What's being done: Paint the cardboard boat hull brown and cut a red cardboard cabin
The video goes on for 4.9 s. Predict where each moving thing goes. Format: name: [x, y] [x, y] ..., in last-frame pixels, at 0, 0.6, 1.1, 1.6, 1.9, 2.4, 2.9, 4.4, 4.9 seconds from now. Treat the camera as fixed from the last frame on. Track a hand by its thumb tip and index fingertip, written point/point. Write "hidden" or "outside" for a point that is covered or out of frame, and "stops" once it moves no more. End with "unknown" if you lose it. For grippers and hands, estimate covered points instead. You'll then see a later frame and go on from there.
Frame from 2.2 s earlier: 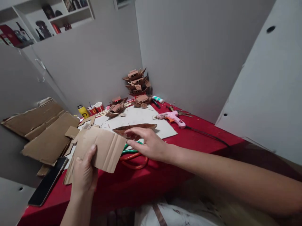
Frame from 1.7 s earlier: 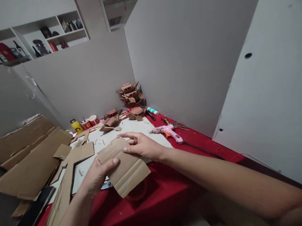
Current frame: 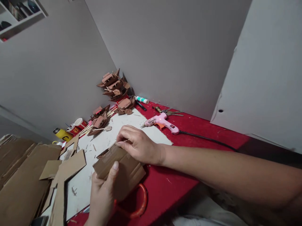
small rectangular cardboard piece: [120, 171] [121, 182] [115, 178] [119, 181] [113, 176] [115, 169] [115, 168] [80, 156] [88, 158]
left hand: [119, 163]/[116, 155] [116, 167]/[113, 156] [115, 167]/[115, 162] [114, 165]/[115, 159] [110, 164]/[112, 157] [114, 165]/[116, 158] [114, 165]/[118, 158] [79, 158]/[78, 154] unknown
right hand: [116, 142]/[119, 146] [118, 150]/[118, 154] [114, 154]/[117, 154] [118, 158]/[119, 161] [114, 166]/[115, 162] [117, 155]/[117, 159] [115, 158]/[115, 159] outside unknown

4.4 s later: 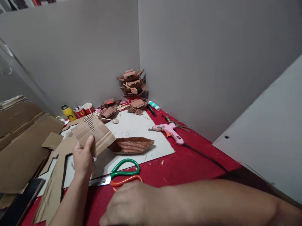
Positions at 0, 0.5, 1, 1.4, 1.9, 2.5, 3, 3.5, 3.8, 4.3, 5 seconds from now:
small rectangular cardboard piece: [93, 135] [101, 139] [109, 143] [116, 147] [118, 151] [123, 145] [122, 144] [123, 145] [123, 150] [126, 153] [121, 153]

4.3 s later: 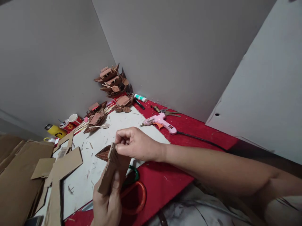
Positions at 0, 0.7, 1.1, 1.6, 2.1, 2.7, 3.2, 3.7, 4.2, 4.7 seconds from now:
small rectangular cardboard piece: [114, 169] [108, 172] [107, 175] [105, 172] [105, 175] [95, 164] [104, 169] [113, 168] [104, 172] [109, 169]
left hand: [118, 171]/[120, 162] [105, 171]/[105, 165] [106, 171]/[108, 164] [108, 166]/[108, 160] [105, 168]/[107, 159] [93, 161]/[91, 151] [107, 167]/[110, 160] [115, 172]/[122, 173] [105, 170]/[111, 164] [113, 175]/[113, 160]
right hand: [118, 149]/[119, 150] [115, 151]/[111, 148] [115, 153]/[116, 155] [116, 158]/[118, 162] [115, 156]/[115, 159] outside/[128, 224] [111, 152]/[109, 140] [118, 155]/[120, 156] [113, 150]/[112, 146] [112, 155]/[113, 153]

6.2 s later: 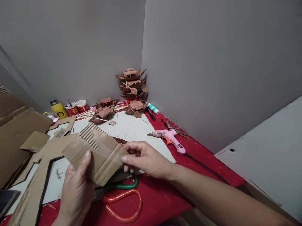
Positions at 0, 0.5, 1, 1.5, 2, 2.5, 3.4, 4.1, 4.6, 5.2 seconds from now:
small rectangular cardboard piece: [95, 154] [114, 165] [115, 170] [122, 161] [122, 160] [120, 161] [119, 161] [120, 160] [120, 158] [116, 161]
left hand: [91, 151]/[89, 142] [77, 150]/[75, 139] [113, 172]/[122, 164] [112, 177]/[121, 157] [113, 173]/[121, 155] [112, 174]/[120, 156] [112, 172]/[119, 158] [114, 171]/[120, 157] [113, 170]/[120, 156] [110, 168]/[118, 156]
right hand: [120, 158]/[122, 158] [129, 146]/[133, 151] [126, 153]/[127, 158] [128, 161]/[129, 174] [123, 165]/[130, 172] [122, 169]/[129, 173] [125, 164]/[128, 173] [126, 161]/[128, 169] [126, 162]/[128, 169] [126, 163]/[132, 173]

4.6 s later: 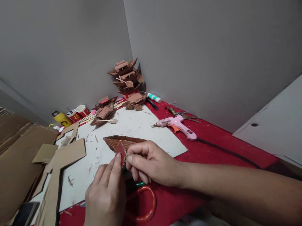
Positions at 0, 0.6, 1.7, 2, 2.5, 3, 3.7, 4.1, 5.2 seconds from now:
small rectangular cardboard piece: [121, 159] [116, 163] [125, 164] [119, 174] [133, 190] [130, 183] [127, 190] [126, 195] [128, 180]
left hand: [118, 171]/[122, 156] [113, 170]/[117, 157] [117, 170]/[123, 159] [111, 174]/[116, 167] [126, 168]/[128, 182] [125, 164]/[124, 177] [124, 164]/[124, 176] [124, 165]/[124, 176] [126, 172]/[132, 176]
right hand: [128, 162]/[130, 169] [126, 163]/[134, 173] [131, 166]/[134, 176] [133, 169]/[133, 164] [126, 160]/[126, 160] [125, 161]/[127, 163] [127, 166]/[128, 169] [129, 169]/[125, 173] [127, 156]/[126, 156]

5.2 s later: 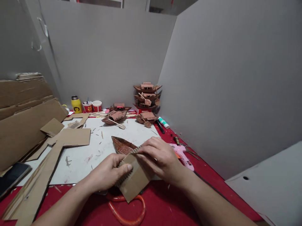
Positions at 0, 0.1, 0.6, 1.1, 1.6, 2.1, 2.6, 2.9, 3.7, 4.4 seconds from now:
small rectangular cardboard piece: [134, 174] [134, 176] [133, 178] [132, 177] [133, 176] [132, 164] [132, 164] [133, 169] [110, 142] [135, 166]
left hand: [136, 167]/[135, 173] [137, 166]/[136, 174] [135, 163]/[131, 171] [135, 165]/[131, 172] [135, 167]/[130, 171] [131, 158]/[131, 154] [133, 159]/[131, 162] [133, 159]/[130, 158] [107, 134]/[103, 131] [132, 156]/[131, 154]
right hand: [140, 155]/[137, 155] [138, 155]/[137, 154] [140, 159]/[137, 162] [136, 160]/[136, 161] [138, 159]/[136, 162] [141, 151]/[139, 153] [140, 156]/[137, 159] [140, 163]/[135, 164] [141, 217]/[129, 223] [140, 160]/[136, 154]

